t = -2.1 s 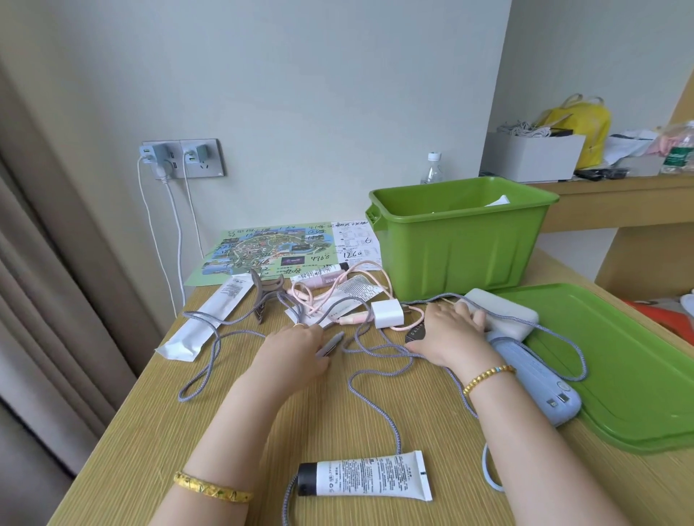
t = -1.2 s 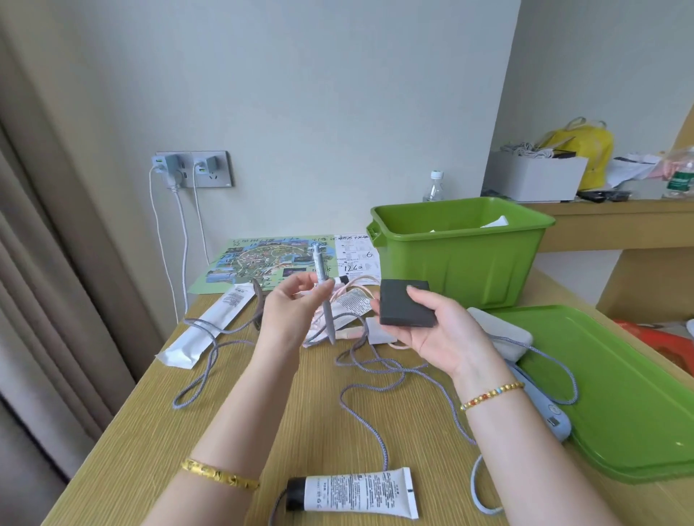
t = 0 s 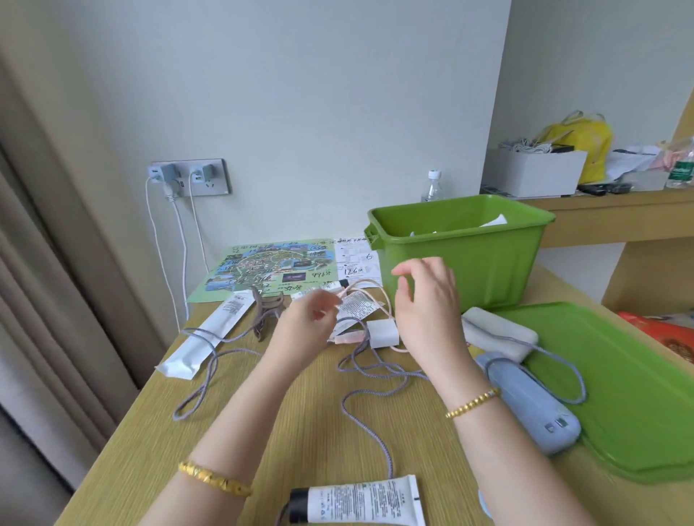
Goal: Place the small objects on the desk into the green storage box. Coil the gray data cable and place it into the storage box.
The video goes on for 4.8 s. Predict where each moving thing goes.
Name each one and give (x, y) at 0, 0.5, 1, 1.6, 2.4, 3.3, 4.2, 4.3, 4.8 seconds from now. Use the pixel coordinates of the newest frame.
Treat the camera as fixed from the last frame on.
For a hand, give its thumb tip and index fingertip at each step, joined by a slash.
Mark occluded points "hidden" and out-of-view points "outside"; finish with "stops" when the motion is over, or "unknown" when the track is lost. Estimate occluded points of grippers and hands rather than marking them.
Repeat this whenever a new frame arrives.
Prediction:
white tube with black cap: (358, 503) (358, 503) (358, 503) (360, 502) (425, 194) hidden hidden hidden hidden
gray braided data cable: (374, 370) (374, 370) (309, 385) (309, 351) (338, 361) (347, 333) (314, 319) (317, 317) (316, 347)
left hand: (332, 307)/(345, 304) (351, 391)/(330, 358) (291, 375)/(290, 372) (293, 328)/(307, 328) (313, 357)/(319, 372) (319, 337)/(311, 343) (291, 279)/(296, 316) (286, 276)/(312, 300) (236, 285)/(271, 263)
right hand: (402, 277)/(392, 271) (360, 401)/(357, 364) (327, 412)/(332, 386) (326, 520)/(321, 467) (417, 205)/(424, 196) (392, 300)/(383, 310) (331, 326)/(351, 351) (331, 328)/(349, 356) (336, 337)/(366, 352)

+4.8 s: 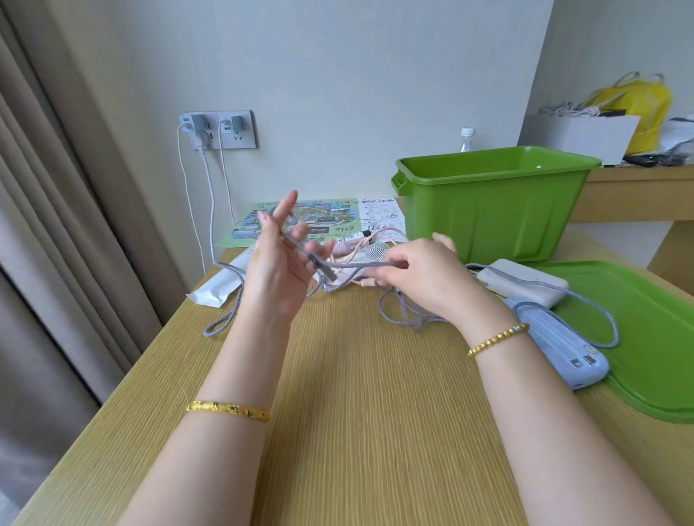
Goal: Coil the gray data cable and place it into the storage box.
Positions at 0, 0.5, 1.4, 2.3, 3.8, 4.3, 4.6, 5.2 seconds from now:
gray braided data cable: (342, 265) (339, 280) (359, 245) (338, 276) (350, 253) (362, 244) (357, 247) (306, 254)
white charger with pink cable: (404, 278) (404, 278) (404, 278) (403, 278) hidden hidden hidden (423, 273)
left hand: (265, 209)/(299, 192) (307, 235)/(312, 236) (358, 246)/(368, 263) (334, 242)/(332, 260) (340, 237)/(343, 262) (364, 247)/(370, 284) (351, 240)/(361, 263) (274, 222)/(293, 233)
right hand: (361, 265)/(390, 284) (378, 269)/(365, 280) (375, 236)/(374, 237) (401, 285)/(405, 266) (355, 260)/(348, 269) (373, 238)/(373, 246) (369, 245)/(371, 255) (339, 278)/(347, 306)

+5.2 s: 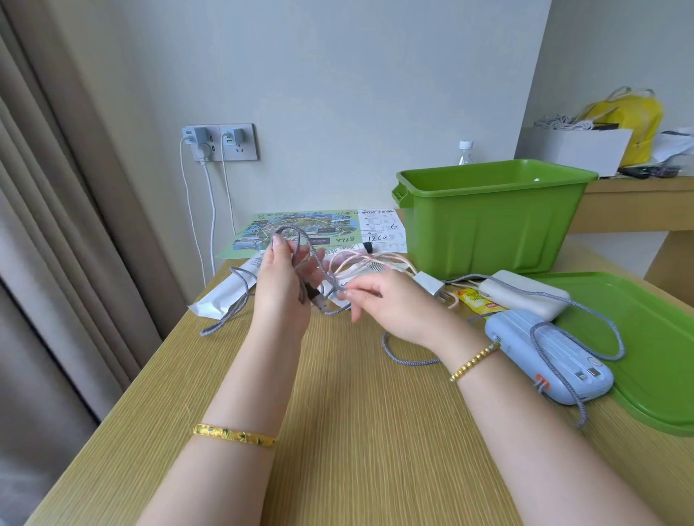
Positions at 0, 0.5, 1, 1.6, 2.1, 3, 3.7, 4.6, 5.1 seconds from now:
gray braided data cable: (310, 266) (309, 258) (301, 249) (366, 272) (344, 255) (342, 250) (308, 263) (364, 279) (359, 286)
left hand: (277, 234)/(296, 245) (301, 230)/(315, 228) (293, 239)/(304, 248) (367, 268)/(366, 295) (319, 230)/(337, 250) (327, 225)/(340, 262) (281, 232)/(307, 241) (372, 288)/(370, 302) (374, 282)/(386, 305)
right hand: (342, 290)/(351, 317) (346, 304)/(351, 314) (360, 283)/(361, 293) (376, 256)/(377, 250) (401, 252)/(390, 265) (360, 251)/(364, 282) (349, 305)/(361, 332) (370, 274)/(380, 288) (367, 267)/(374, 275)

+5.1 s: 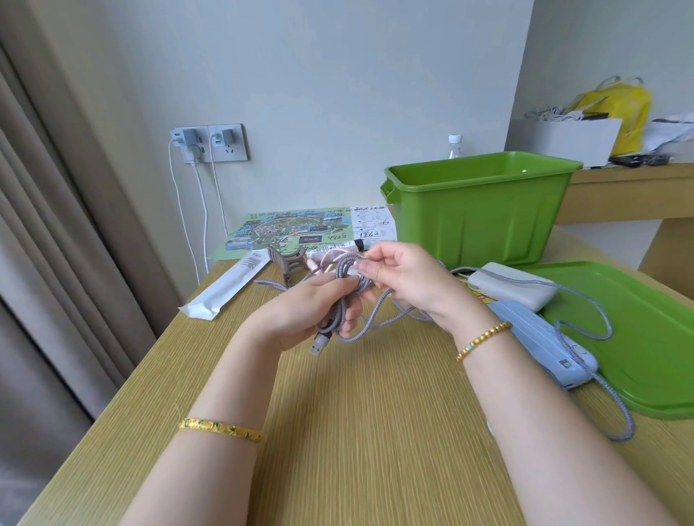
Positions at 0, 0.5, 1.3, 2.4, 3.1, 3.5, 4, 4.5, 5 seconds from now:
gray braided data cable: (345, 282) (345, 277) (358, 281) (325, 262) (294, 262) (277, 257) (356, 278) (354, 278) (327, 258)
left hand: (360, 277)/(373, 301) (352, 264)/(356, 294) (383, 284)/(367, 304) (324, 236)/(332, 268) (277, 242)/(304, 258) (272, 248)/(283, 262) (373, 263)/(370, 302) (361, 267)/(366, 287) (321, 232)/(333, 262)
right hand: (353, 263)/(359, 271) (355, 249)/(356, 262) (355, 260)/(373, 264) (394, 232)/(397, 235) (345, 320)/(350, 343) (346, 323)/(340, 335) (363, 259)/(382, 269) (366, 265)/(360, 270) (386, 231)/(384, 247)

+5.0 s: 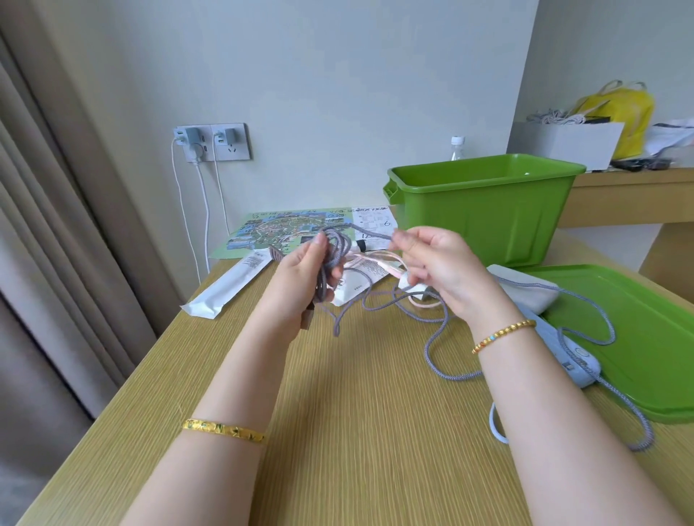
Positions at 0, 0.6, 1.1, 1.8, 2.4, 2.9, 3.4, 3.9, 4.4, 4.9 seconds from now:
gray braided data cable: (331, 258) (306, 259) (299, 257) (363, 284) (360, 277) (360, 263) (362, 271) (317, 264) (305, 254) (363, 282)
left hand: (325, 232)/(337, 262) (278, 232)/(303, 241) (294, 240)/(301, 262) (361, 276)/(362, 308) (357, 268)/(368, 275) (360, 259)/(360, 281) (359, 247)/(355, 291) (293, 238)/(325, 257) (294, 239)/(300, 262) (377, 293)/(365, 309)
right hand: (390, 232)/(388, 248) (335, 294)/(342, 327) (342, 292)/(345, 311) (376, 254)/(382, 259) (369, 273)/(361, 263) (363, 259)/(365, 261) (395, 238)/(399, 246) (338, 303)/(336, 323) (346, 289)/(352, 311) (385, 241)/(371, 254)

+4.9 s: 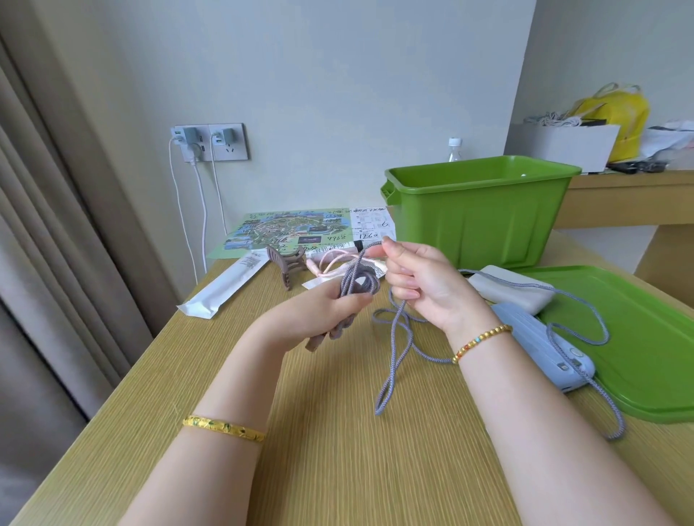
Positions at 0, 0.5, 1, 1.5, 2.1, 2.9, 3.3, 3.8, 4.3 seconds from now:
gray braided data cable: (359, 282) (352, 277) (357, 279) (311, 264) (289, 253) (363, 282) (354, 278) (354, 275) (319, 263)
left hand: (373, 293)/(361, 309) (357, 268)/(362, 290) (359, 262)/(351, 304) (290, 238)/(318, 251) (276, 236)/(287, 257) (369, 274)/(367, 299) (357, 266)/(364, 292) (352, 252)/(368, 281) (303, 236)/(333, 238)
right hand: (381, 242)/(368, 255) (358, 272)/(359, 279) (396, 242)/(397, 253) (345, 281)/(344, 308) (341, 313)/(331, 335) (390, 237)/(366, 240) (363, 267)/(359, 265) (381, 240)/(385, 250) (349, 277)/(354, 306)

